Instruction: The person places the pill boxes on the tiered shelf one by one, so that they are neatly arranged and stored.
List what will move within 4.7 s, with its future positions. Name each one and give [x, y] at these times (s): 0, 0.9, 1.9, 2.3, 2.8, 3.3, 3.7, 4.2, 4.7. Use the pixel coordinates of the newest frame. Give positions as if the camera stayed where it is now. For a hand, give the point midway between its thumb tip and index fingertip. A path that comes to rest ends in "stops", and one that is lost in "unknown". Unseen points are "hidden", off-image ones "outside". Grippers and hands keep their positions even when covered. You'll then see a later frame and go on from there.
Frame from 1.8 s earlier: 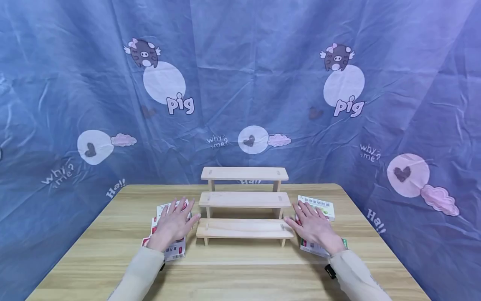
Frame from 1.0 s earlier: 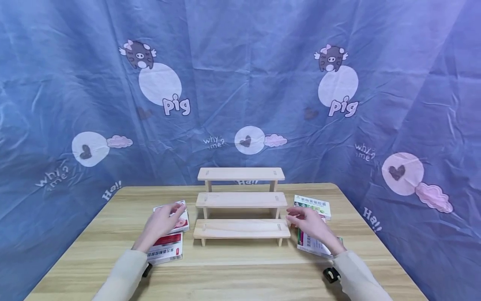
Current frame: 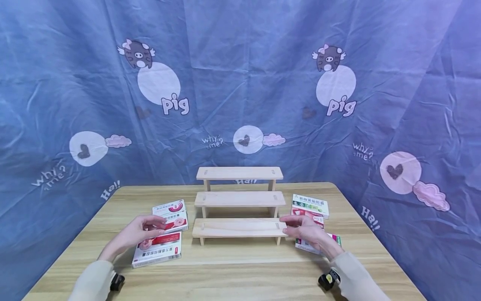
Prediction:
red and white medicine box: [158, 248] [157, 249] [158, 251] [158, 250] [158, 232] [163, 211] [168, 199] [175, 186] [186, 180]
left hand: [166, 229] [151, 249] [150, 256] [150, 253] [148, 235] [153, 214] [158, 204] [162, 193] [175, 186]

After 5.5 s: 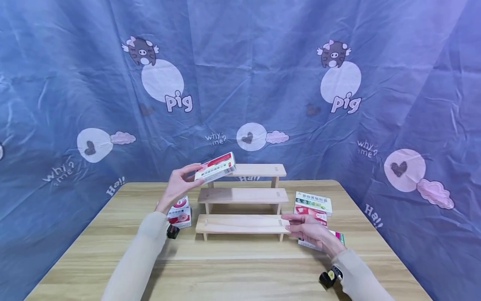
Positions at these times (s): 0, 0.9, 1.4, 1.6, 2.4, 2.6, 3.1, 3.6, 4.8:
red and white medicine box: [216, 168] [236, 168] [247, 168] [249, 167] [255, 168] [257, 167] stops
left hand: [206, 174] [228, 173] [240, 172] [243, 172] [250, 170] [252, 169] [254, 167] [254, 167] [242, 165]

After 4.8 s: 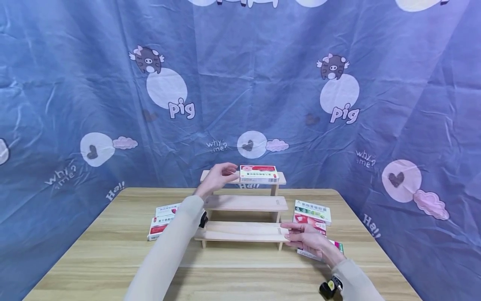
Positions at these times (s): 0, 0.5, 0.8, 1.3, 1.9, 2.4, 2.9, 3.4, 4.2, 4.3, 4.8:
red and white medicine box: [160, 227] [160, 227] [160, 227] [160, 227] [160, 227] [160, 227] [160, 227] [177, 232] [178, 235] [179, 236] [182, 233]
left hand: [242, 173] [233, 175] [222, 179] [206, 189] [184, 203] [171, 216] [166, 223] [163, 228] stops

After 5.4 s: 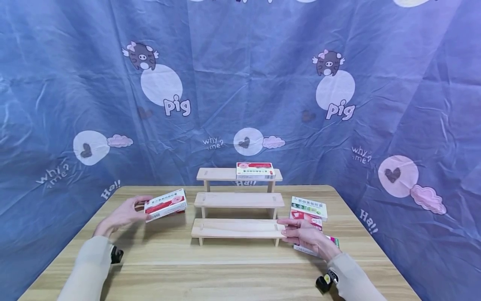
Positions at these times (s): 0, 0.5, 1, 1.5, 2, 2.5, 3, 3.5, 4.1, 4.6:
red and white medicine box: [166, 205] [170, 188] [182, 176] [196, 172] [208, 172] [214, 171] [217, 171] stops
left hand: [154, 210] [156, 193] [168, 181] [183, 177] [197, 175] [204, 172] stops

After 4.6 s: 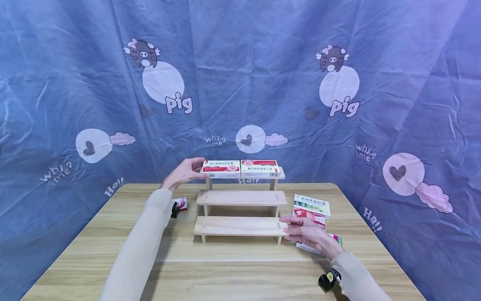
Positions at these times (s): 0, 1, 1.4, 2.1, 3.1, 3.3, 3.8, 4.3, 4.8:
small white medicine box with red arcs: [179, 204] [179, 204] [179, 204] [179, 204] [169, 206] [169, 206] [172, 210] [172, 207] [173, 197]
left hand: [210, 168] [196, 165] [188, 175] [173, 200] [169, 210] [169, 212] [168, 217] [167, 217] [168, 207]

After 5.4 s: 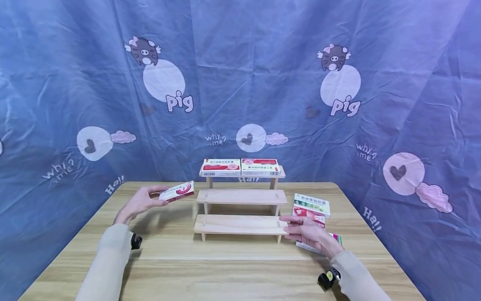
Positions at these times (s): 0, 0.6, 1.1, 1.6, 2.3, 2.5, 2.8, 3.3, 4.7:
small white medicine box with red arcs: [177, 191] [186, 192] [193, 192] [203, 193] [214, 193] [215, 194] [218, 194] stops
left hand: [169, 198] [177, 198] [187, 198] [197, 198] [207, 196] [209, 197] [208, 197] [210, 197] [204, 195]

